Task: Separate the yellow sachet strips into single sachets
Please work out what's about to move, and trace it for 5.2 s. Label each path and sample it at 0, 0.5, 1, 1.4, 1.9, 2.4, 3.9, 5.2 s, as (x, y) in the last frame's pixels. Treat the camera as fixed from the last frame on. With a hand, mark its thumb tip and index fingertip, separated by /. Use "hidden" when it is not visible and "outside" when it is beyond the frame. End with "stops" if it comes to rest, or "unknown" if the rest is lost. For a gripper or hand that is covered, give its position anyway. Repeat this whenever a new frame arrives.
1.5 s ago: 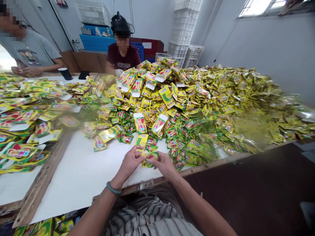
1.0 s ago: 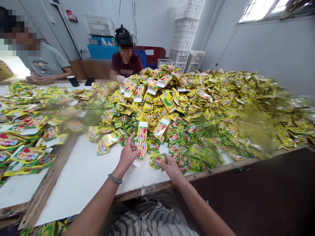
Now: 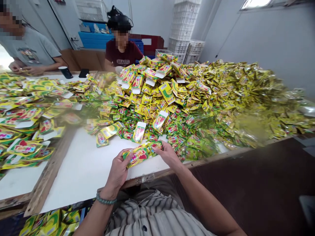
yellow printed carton: (137, 155) (138, 160) (136, 163) (135, 164) hidden hidden hidden hidden
yellow printed carton: (159, 121) (159, 121) (159, 121) (159, 121) (159, 121) (141, 142) (130, 168) (131, 169)
left hand: (133, 152)/(132, 149) (140, 156)/(138, 150) (137, 156)/(136, 153) (138, 158)/(138, 154) (105, 125)/(101, 123) (143, 143)/(139, 135) (134, 163)/(135, 155) (137, 162)/(137, 155)
right hand: (153, 148)/(151, 146) (149, 147)/(152, 149) (143, 154)/(141, 160) (138, 156)/(139, 164) (159, 121)/(164, 112) (148, 141)/(147, 137) (145, 154)/(147, 151) (139, 160)/(138, 152)

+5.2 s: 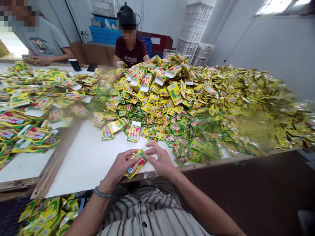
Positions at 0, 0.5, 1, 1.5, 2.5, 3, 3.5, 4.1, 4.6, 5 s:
yellow printed carton: (134, 132) (134, 132) (134, 132) (134, 132) (134, 132) (134, 132) (135, 130) (140, 154) (139, 155) (138, 161)
small bunch of yellow and green sachets: hidden hidden (152, 140) (153, 141) (143, 152) (143, 153) (153, 148) (153, 141) (148, 143) (149, 147)
left hand: (141, 158)/(140, 151) (137, 156)/(136, 153) (137, 125)/(138, 124) (150, 143)/(147, 142) (142, 149)/(139, 148) (142, 150)/(137, 151) (141, 135)/(132, 127) (144, 155)/(144, 151) (145, 155)/(143, 146) (145, 160)/(145, 151)
right hand: (143, 157)/(143, 148) (139, 158)/(142, 146) (162, 140)/(157, 135) (162, 138)/(160, 139) (147, 151)/(147, 153) (143, 153)/(146, 150) (154, 148)/(154, 149) (151, 144)/(150, 143) (150, 144)/(149, 142) (148, 148)/(151, 148)

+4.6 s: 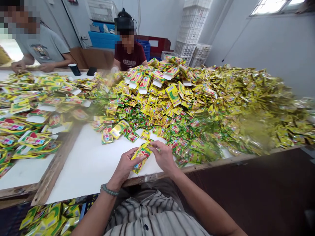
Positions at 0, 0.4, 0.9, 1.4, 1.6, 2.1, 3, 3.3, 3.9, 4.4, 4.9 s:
yellow printed carton: (140, 158) (139, 164) (135, 172) hidden hidden hidden hidden hidden hidden hidden hidden
yellow printed carton: (119, 129) (119, 129) (119, 129) (119, 129) (119, 129) (119, 129) (119, 129) (119, 129) (119, 129) (113, 128) (118, 142)
small bunch of green and yellow sachets: hidden hidden (149, 144) (150, 143) (149, 145) (149, 153) (161, 149) (161, 147) (146, 153) stops
single yellow sachet: (146, 134) (146, 134) (146, 134) (146, 134) (146, 134) (146, 134) (146, 134) (147, 135) (143, 151) hidden hidden
left hand: (145, 157)/(144, 149) (145, 162)/(145, 153) (143, 164)/(145, 158) unknown
right hand: (151, 147)/(149, 145) (149, 151)/(151, 150) (139, 163)/(139, 166) (150, 143)/(153, 142) (151, 148)/(153, 148) (147, 156)/(147, 153) (157, 149)/(158, 152) (158, 145)/(160, 145) (149, 151)/(149, 151) stops

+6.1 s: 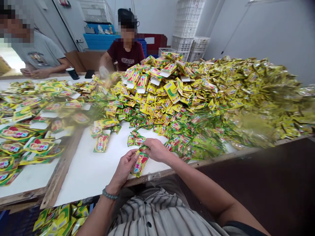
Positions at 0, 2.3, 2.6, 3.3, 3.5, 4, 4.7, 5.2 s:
yellow printed carton: (102, 143) (102, 143) (102, 143) (100, 140) (99, 140) (127, 155) (138, 164) (130, 169)
small bunch of yellow and green sachets: hidden (164, 140) (162, 142) (144, 153) (141, 157) (145, 143) (147, 147) (142, 146)
left hand: (141, 155)/(141, 150) (154, 133)/(153, 129) (151, 136)/(150, 136) (117, 136)/(107, 134) (110, 144)/(94, 138) (136, 160)/(130, 146) (147, 159)/(144, 153) (145, 161)/(142, 153)
right hand: (145, 151)/(143, 150) (162, 137)/(161, 138) (160, 139)/(162, 140) (145, 151)/(148, 151) (142, 154)/(145, 154) (144, 143)/(145, 141) (147, 147)/(145, 143) (141, 147)/(142, 144)

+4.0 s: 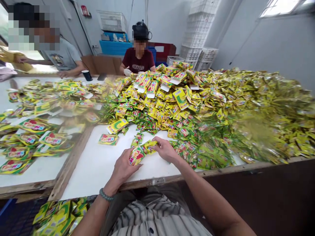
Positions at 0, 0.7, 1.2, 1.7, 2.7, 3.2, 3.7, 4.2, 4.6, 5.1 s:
yellow printed carton: (136, 156) (147, 164) (144, 164) (141, 167) hidden hidden hidden hidden hidden hidden
small bunch of yellow and green sachets: (150, 146) (152, 151) (148, 149) (142, 151) hidden hidden hidden hidden hidden hidden
small bunch of yellow and green sachets: hidden hidden hidden hidden (170, 134) (158, 144) (148, 156) (144, 154) (143, 150) (148, 155)
left hand: (140, 163)/(135, 148) (152, 162)/(149, 156) (150, 164)/(147, 156) (148, 164)/(145, 157) unknown
right hand: (150, 146)/(150, 144) (152, 150)/(151, 146) (146, 150)/(148, 147) (144, 155)/(140, 154) (170, 137)/(169, 133) (163, 148)/(159, 146) (152, 155)/(150, 154) (147, 153)/(148, 152) (146, 149)/(142, 148) (148, 152)/(150, 151)

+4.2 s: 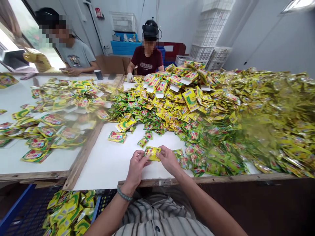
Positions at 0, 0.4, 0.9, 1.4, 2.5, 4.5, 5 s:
yellow printed carton: (117, 137) (117, 137) (117, 135) (129, 146) (151, 159) hidden hidden
yellow printed carton: (126, 125) (126, 125) (126, 125) (126, 125) (126, 125) (130, 121) (157, 152)
small bunch of yellow and green sachets: (153, 153) (152, 150) (157, 155) (156, 157) (167, 143) hidden hidden
left hand: (150, 154)/(145, 153) (149, 151)/(143, 150) (126, 131)/(118, 130) (131, 153)/(120, 139) (152, 162)/(150, 156) (134, 125)/(127, 114) (152, 157)/(159, 146)
right hand: (156, 153)/(157, 152) (156, 149)/(151, 147) (157, 152)/(158, 151) (155, 156)/(157, 151) (165, 143)/(166, 140) (164, 161)/(161, 154) (170, 160)/(164, 148)

